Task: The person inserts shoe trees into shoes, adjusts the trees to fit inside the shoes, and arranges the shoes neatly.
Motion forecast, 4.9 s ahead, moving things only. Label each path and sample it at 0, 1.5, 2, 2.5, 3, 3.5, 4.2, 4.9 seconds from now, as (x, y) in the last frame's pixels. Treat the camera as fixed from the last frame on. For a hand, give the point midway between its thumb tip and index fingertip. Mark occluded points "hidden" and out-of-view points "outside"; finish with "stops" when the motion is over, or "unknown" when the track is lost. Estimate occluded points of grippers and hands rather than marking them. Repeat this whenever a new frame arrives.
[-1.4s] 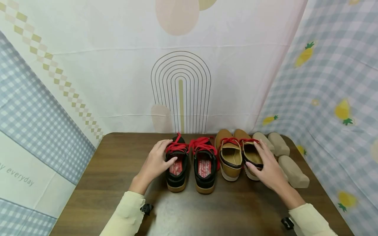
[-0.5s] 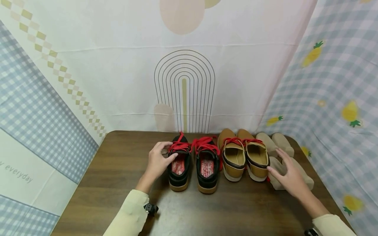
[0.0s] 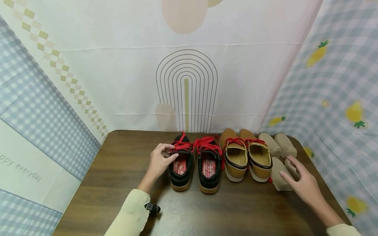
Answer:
beige foam shoe tree: (279, 174) (281, 174) (280, 172) (278, 172) (278, 172) (279, 172) (284, 165) (284, 154)
right hand: (284, 162) (283, 173) (281, 175) (277, 175) (276, 174) (277, 175) (284, 169) (284, 159)

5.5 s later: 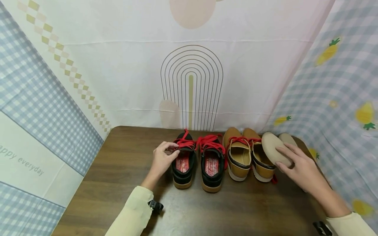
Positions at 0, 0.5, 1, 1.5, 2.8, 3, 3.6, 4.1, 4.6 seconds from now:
beige foam shoe tree: (276, 149) (266, 150) (256, 150) (246, 150) (220, 159) (215, 160) (205, 163) (200, 165) (194, 168)
right hand: (277, 155) (267, 155) (256, 154) (248, 154) (222, 164) (217, 165) (208, 168) (204, 170) (198, 172)

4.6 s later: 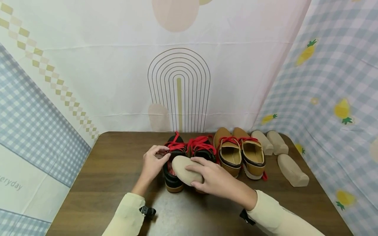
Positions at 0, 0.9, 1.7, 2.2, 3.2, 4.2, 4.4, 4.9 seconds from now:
beige foam shoe tree: (186, 170) (180, 168) (179, 167) (179, 168) (177, 167) (175, 165) stops
right hand: (190, 175) (181, 173) (180, 171) (182, 168) (180, 168) (175, 164) (174, 162) (174, 161)

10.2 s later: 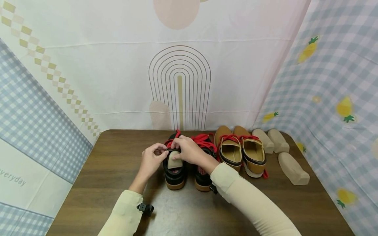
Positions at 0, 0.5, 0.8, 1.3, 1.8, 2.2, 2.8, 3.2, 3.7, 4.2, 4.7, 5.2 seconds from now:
left hand: (169, 150) (169, 151) (169, 151) (169, 150) (169, 150) (169, 150) (170, 150) (170, 151) (173, 147) (179, 143) (188, 142) (198, 145)
right hand: (174, 154) (174, 154) (174, 155) (174, 154) (173, 152) (174, 152) (176, 153) (181, 150) (196, 151) (210, 154) (221, 157) (235, 155)

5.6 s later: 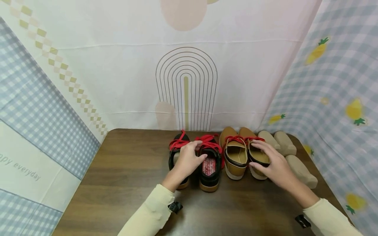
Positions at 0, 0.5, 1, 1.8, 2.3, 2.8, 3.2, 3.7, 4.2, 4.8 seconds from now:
beige foam shoe tree: (302, 171) (302, 171) (302, 171) (302, 171) (302, 171) (297, 171) (296, 171) (296, 170) (294, 170) (292, 166)
right hand: (252, 154) (269, 156) (279, 161) (293, 162) (301, 166) (296, 169) (295, 171) (295, 171) (294, 170) (292, 167)

